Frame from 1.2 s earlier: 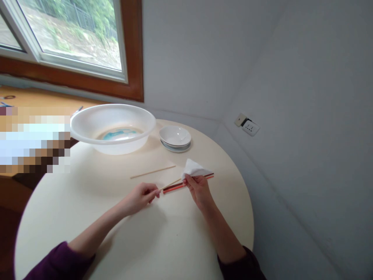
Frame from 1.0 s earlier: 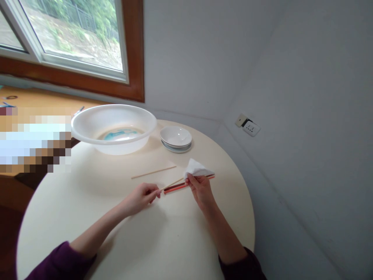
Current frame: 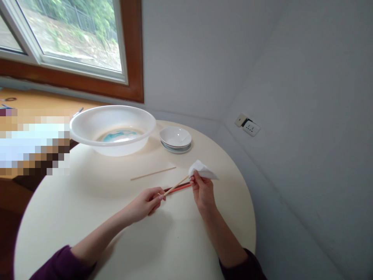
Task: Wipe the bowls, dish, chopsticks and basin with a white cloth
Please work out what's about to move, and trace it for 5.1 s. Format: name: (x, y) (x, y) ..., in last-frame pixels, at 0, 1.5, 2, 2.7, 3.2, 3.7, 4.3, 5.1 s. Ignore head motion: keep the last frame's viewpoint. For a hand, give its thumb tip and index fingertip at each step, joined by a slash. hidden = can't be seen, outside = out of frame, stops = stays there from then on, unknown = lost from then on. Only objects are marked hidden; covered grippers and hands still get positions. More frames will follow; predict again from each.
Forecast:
white cloth: (201, 170) (173, 196) (196, 186) (206, 188) (200, 188) (193, 191) (192, 188) (208, 173)
light wooden chopstick: (176, 186) (146, 183) (174, 183) (187, 193) (186, 195) (183, 196) (185, 190) (184, 189)
left hand: (165, 194)/(164, 203) (164, 194)/(163, 199) (155, 180)/(154, 181) (157, 195)/(158, 198) (159, 196)/(159, 200) (162, 199)/(158, 202) (158, 196)/(155, 200) (142, 177)/(143, 172)
right hand: (194, 171)/(195, 173) (166, 199)/(164, 200) (196, 186)/(190, 184) (211, 191)/(202, 192) (200, 189)/(199, 190) (192, 191)/(190, 193) (191, 188)/(190, 191) (210, 168)/(210, 166)

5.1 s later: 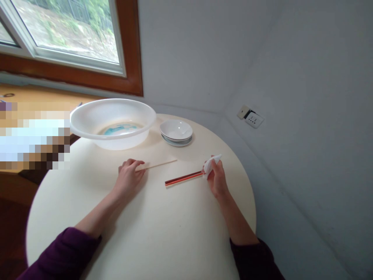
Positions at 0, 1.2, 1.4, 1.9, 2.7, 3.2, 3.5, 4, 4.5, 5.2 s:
white cloth: (210, 165) (205, 173) (204, 177) (186, 199) (157, 196) (163, 200) (175, 194) (167, 192) (166, 202) (166, 195)
light wooden chopstick: (156, 166) (154, 169) (151, 171) (135, 166) (147, 185) (133, 177) (153, 190) (173, 194) (178, 199) (178, 199)
left hand: (143, 170)/(145, 165) (136, 177)/(141, 175) (133, 181)/(139, 180) (136, 182)/(136, 188) (162, 204)/(158, 201) (153, 195)/(146, 197) (160, 203)/(149, 209) (165, 205)/(157, 215) (165, 208)/(162, 218) (167, 207)/(158, 209)
right hand: (211, 160)/(212, 158) (207, 168)/(205, 164) (203, 177)/(204, 169) (184, 205)/(191, 200) (161, 201)/(167, 199) (177, 196)/(182, 196) (186, 189)/(187, 188) (180, 195)/(179, 194) (165, 207)/(167, 201) (164, 200)/(164, 200)

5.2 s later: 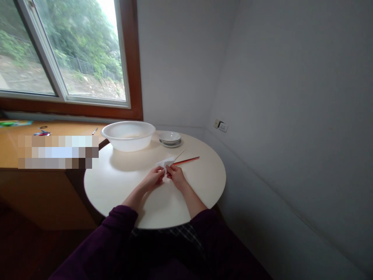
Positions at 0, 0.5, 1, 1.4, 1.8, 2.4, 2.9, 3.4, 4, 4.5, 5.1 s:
white cloth: (167, 165) (168, 163) (175, 162) (173, 161) (173, 160) (167, 163) (164, 165) (168, 162) (169, 162) (167, 163) (164, 165)
light wooden chopstick: (174, 161) (172, 165) (161, 164) (155, 163) (154, 163) (147, 162) (145, 161) (154, 158) (159, 159) (167, 160) (171, 162)
left hand: (168, 169)/(163, 174) (166, 167)/(162, 171) (152, 158)/(148, 164) (142, 156)/(142, 162) (138, 157)/(138, 162) (147, 159)/(148, 159) (151, 160)/(151, 163) (155, 160)/(159, 162) (158, 165)/(156, 169) (163, 168)/(162, 170) (165, 173)/(164, 172)
right hand: (166, 166)/(166, 170) (168, 164)/(168, 169) (172, 162)/(172, 165) (171, 162)/(173, 165) (171, 161)/(172, 164) (166, 168)/(166, 168) (165, 168)/(167, 168) (171, 163)/(172, 165) (172, 162)/(174, 165) (170, 163)/(171, 167) (164, 170)/(164, 169)

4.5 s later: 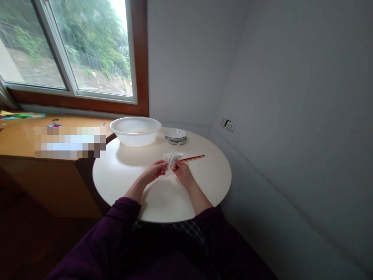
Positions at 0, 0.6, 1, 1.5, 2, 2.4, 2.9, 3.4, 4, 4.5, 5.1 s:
white cloth: (173, 159) (170, 161) (171, 162) (174, 161) (177, 160) (177, 158) (178, 159) (179, 158) (174, 161) (173, 161) (179, 167)
light wooden chopstick: (173, 156) (176, 158) (177, 159) (178, 162) (172, 162) (167, 160) (164, 159) (164, 159) (154, 159) (154, 158) (162, 153)
left hand: (168, 164)/(167, 166) (171, 169)/(170, 168) (171, 171)/(171, 168) (169, 165)/(164, 168) (163, 160)/(158, 162) (157, 155)/(152, 159) (152, 154)/(147, 159) (153, 154)/(149, 158) (164, 161)/(166, 162) (163, 158)/(164, 162) (163, 159)/(161, 164)
right hand: (176, 160)/(176, 163) (169, 166)/(169, 165) (170, 164)/(170, 164) (172, 161)/(174, 164) (175, 159)/(177, 161) (176, 159)/(178, 161) (176, 159)/(179, 161) (177, 159)/(179, 160) (172, 162)/(174, 162) (172, 163)/(173, 161) (180, 160)/(179, 160)

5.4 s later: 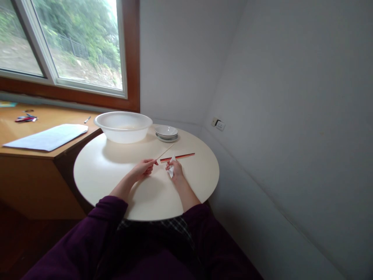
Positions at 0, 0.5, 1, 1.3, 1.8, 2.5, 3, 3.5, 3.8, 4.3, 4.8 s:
white cloth: (171, 167) (173, 167) (184, 163) (184, 162) (184, 160) (187, 161) stops
light wooden chopstick: (161, 155) (166, 160) (168, 160) (167, 159) (167, 159) (169, 159) stops
left hand: (157, 160)/(156, 165) (159, 164)/(160, 168) (156, 161)/(155, 164) (150, 158)/(150, 159) (151, 159)/(151, 159) (154, 161)/(153, 160) (154, 162)/(153, 163) (153, 161)/(153, 161) (152, 162)/(152, 160) (151, 161)/(152, 158) (154, 159)/(154, 156)
right hand: (169, 160)/(171, 160) (174, 155)/(174, 153) (181, 154)/(181, 158) (181, 155)/(180, 159) (181, 156)/(180, 159) (184, 156)/(183, 159) (183, 155)/(182, 160) (183, 156)/(182, 159) (182, 156)/(181, 159) (183, 155)/(182, 159) (186, 155)/(185, 159)

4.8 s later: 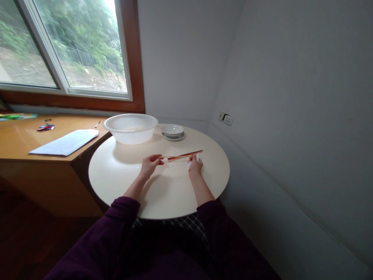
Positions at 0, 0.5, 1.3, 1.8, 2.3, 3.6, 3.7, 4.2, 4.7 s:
white cloth: (196, 159) (196, 160) (187, 159) (191, 159) (192, 159) (195, 165) stops
left hand: (162, 158)/(162, 156) (164, 157)/(163, 157) (168, 163)/(165, 166) (166, 164)/(164, 167) (165, 164)/(164, 167) (169, 164)/(171, 165) stops
right hand: (194, 153)/(193, 157) (195, 153)/(193, 157) (180, 155)/(181, 159) (185, 153)/(186, 158) (186, 154)/(187, 157) unknown

